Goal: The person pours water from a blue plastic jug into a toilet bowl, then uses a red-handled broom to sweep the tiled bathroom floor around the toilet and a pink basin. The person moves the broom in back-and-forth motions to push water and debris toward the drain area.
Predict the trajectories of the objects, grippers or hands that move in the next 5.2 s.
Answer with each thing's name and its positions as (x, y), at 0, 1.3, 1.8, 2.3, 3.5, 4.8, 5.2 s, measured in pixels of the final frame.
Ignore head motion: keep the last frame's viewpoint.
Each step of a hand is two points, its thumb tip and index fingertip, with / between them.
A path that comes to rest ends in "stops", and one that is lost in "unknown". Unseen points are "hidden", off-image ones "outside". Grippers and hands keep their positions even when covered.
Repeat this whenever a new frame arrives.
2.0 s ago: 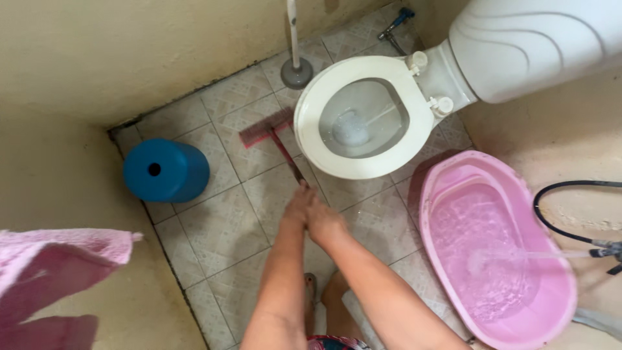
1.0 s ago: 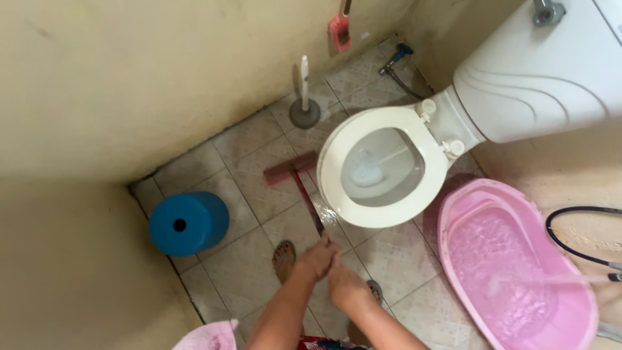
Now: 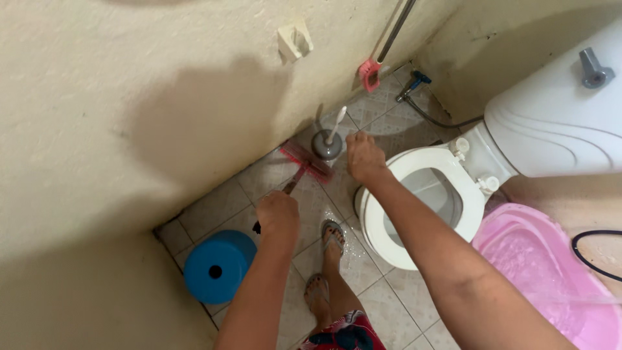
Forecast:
red-handled scrub broom: (297, 176) (295, 122) (312, 226) (407, 309) outside (345, 234) (349, 165)
gray plunger with white handle: (331, 135) (329, 132) (340, 212) (408, 305) outside outside outside
left hand: (284, 212)/(283, 208) (305, 133)/(301, 132) (315, 231)/(314, 231) (411, 319)/(409, 312) outside (309, 261)/(308, 243) (308, 196)/(312, 178)
right hand: (355, 161)/(353, 141) (329, 135)/(331, 135) (341, 236)/(343, 227) outside/(429, 347) outside (310, 257)/(310, 249) (312, 192)/(313, 180)

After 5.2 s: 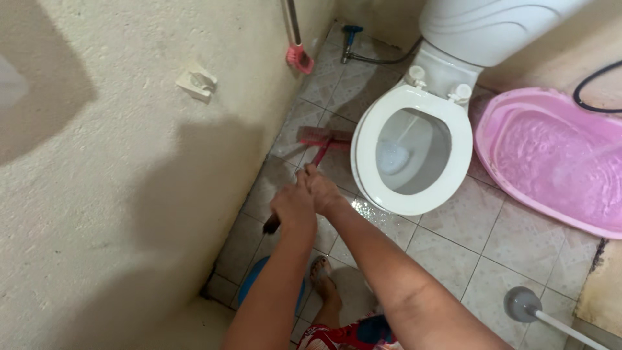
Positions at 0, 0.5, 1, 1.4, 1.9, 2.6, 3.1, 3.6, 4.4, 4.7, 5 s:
red-handled scrub broom: (319, 156) (302, 130) (311, 96) (329, 93) (332, 66) (342, 75) (347, 89) (345, 84) (323, 72) (330, 44) (340, 63)
left hand: (300, 200)/(294, 184) (285, 183)/(286, 178) (290, 141)/(294, 143) (311, 147)/(306, 150) (328, 84)/(322, 93) (325, 102)/(328, 71) (313, 98)/(319, 74) (305, 104)/(313, 78) (315, 101)/(324, 76) (317, 89)/(321, 71) (312, 91)/(318, 73)
right hand: (300, 196)/(296, 185) (290, 173)/(284, 158) (294, 146)/(298, 142) (317, 152)/(315, 151) (334, 100)/(340, 105) (323, 127)/(338, 110) (334, 142)/(347, 133) (322, 137)/(334, 128) (326, 148)/(334, 137) (313, 119)/(334, 103) (336, 114)/(343, 110)

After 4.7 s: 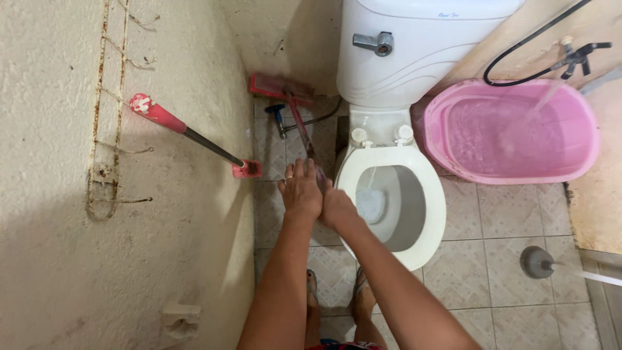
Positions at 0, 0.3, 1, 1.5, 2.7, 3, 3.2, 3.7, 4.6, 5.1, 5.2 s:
red-handled scrub broom: (302, 128) (312, 127) (320, 127) (300, 120) (298, 135) (307, 122) (310, 133) (316, 141) (293, 145) (294, 142) (291, 152)
left hand: (309, 180)/(305, 158) (304, 182)/(302, 160) (296, 184)/(295, 165) (290, 182)/(289, 159) (293, 168)/(306, 142) (287, 187)/(307, 146) (289, 175)/(305, 142) (288, 180)/(303, 148) (274, 172)/(279, 146) (273, 178)/(279, 151) (275, 176)/(278, 151)
right hand: (317, 209)/(329, 181) (329, 179)/(333, 169) (333, 181)/(342, 167) (310, 175)/(316, 161) (306, 192)/(311, 176) (310, 183)/(322, 159) (315, 199)/(327, 178) (322, 206)/(331, 186) (288, 215)/(299, 192) (291, 211)/(303, 187) (290, 229)/(303, 202)

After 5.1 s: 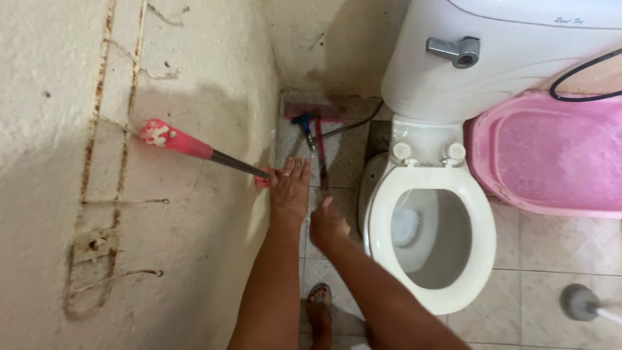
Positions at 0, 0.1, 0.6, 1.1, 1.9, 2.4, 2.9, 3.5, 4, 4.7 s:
red-handled scrub broom: (321, 151) (317, 161) (322, 157) (348, 151) (331, 138) (325, 150) (322, 145) (332, 130) (324, 210) (326, 219)
left hand: (298, 189)/(305, 160) (301, 187)/(304, 161) (304, 187)/(310, 161) (306, 190)/(315, 163) (309, 195)/(317, 166) (312, 196)/(316, 169) (308, 193)/(313, 166) (308, 207)/(320, 171) (329, 265)/(351, 235) (344, 269)/(347, 254)
right hand: (316, 224)/(329, 198) (316, 244)/(329, 215) (321, 247)/(336, 216) (345, 237)/(354, 222) (332, 213)/(338, 196) (325, 227)/(336, 203) (326, 219)/(338, 191) (342, 206)/(349, 172) (346, 329)/(354, 275) (353, 311)/(359, 276)

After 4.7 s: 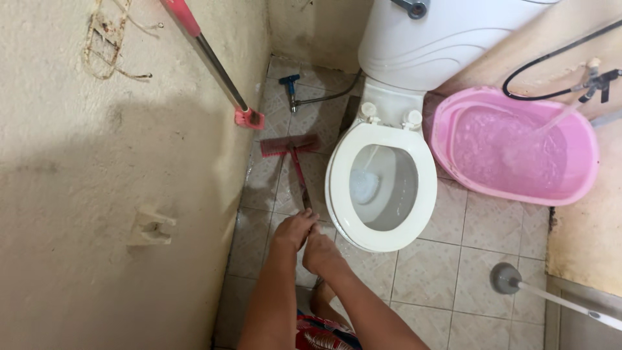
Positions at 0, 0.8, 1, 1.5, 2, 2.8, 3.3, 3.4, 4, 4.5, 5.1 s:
red-handled scrub broom: (298, 173) (286, 140) (278, 165) (290, 173) (299, 145) (313, 173) (313, 179) (308, 175) (302, 169) (292, 178) (300, 132)
left hand: (310, 224)/(315, 213) (265, 188)/(272, 170) (264, 191)/(270, 174) (272, 190)/(279, 170) (282, 191)/(291, 170) (288, 201)/(298, 179) (289, 203)/(301, 178) (291, 203)/(301, 179) (283, 211)/(296, 185) (283, 210)/(291, 191) (315, 191)/(309, 169)
right hand: (310, 251)/(321, 226) (293, 200)/(303, 179) (280, 230)/(294, 208) (294, 243)/(299, 226) (300, 215)/(310, 197) (306, 255)/(316, 240) (315, 256)/(325, 233) (313, 253)/(323, 230) (307, 251)/(314, 232) (299, 276)/(311, 248) (311, 177)/(311, 174)

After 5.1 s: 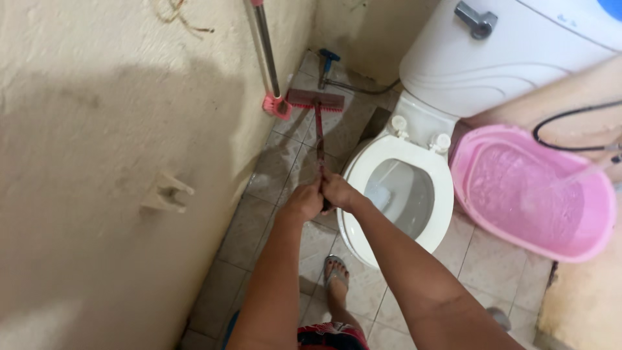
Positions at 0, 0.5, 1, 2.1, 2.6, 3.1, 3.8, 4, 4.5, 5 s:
red-handled scrub broom: (319, 132) (320, 136) (295, 228) (311, 168) (326, 167) (301, 185) (302, 176) (297, 169) (288, 194) (311, 203)
left hand: (323, 196)/(319, 172) (331, 196)/(322, 188) (276, 285)/(274, 278) (312, 225)/(312, 221) (314, 224)/(314, 224) (279, 234)/(283, 237) (288, 235)/(288, 234) (283, 231)/(284, 228) (257, 250)/(260, 249) (293, 268)/(292, 256)
right hand: (320, 181)/(320, 178) (331, 186)/(313, 175) (290, 291)/(283, 282) (321, 219)/(302, 209) (322, 221)/(313, 210) (294, 231)/(287, 220) (298, 223)/(294, 213) (293, 219)/(290, 215) (273, 238)/(277, 235) (304, 256)/(299, 247)

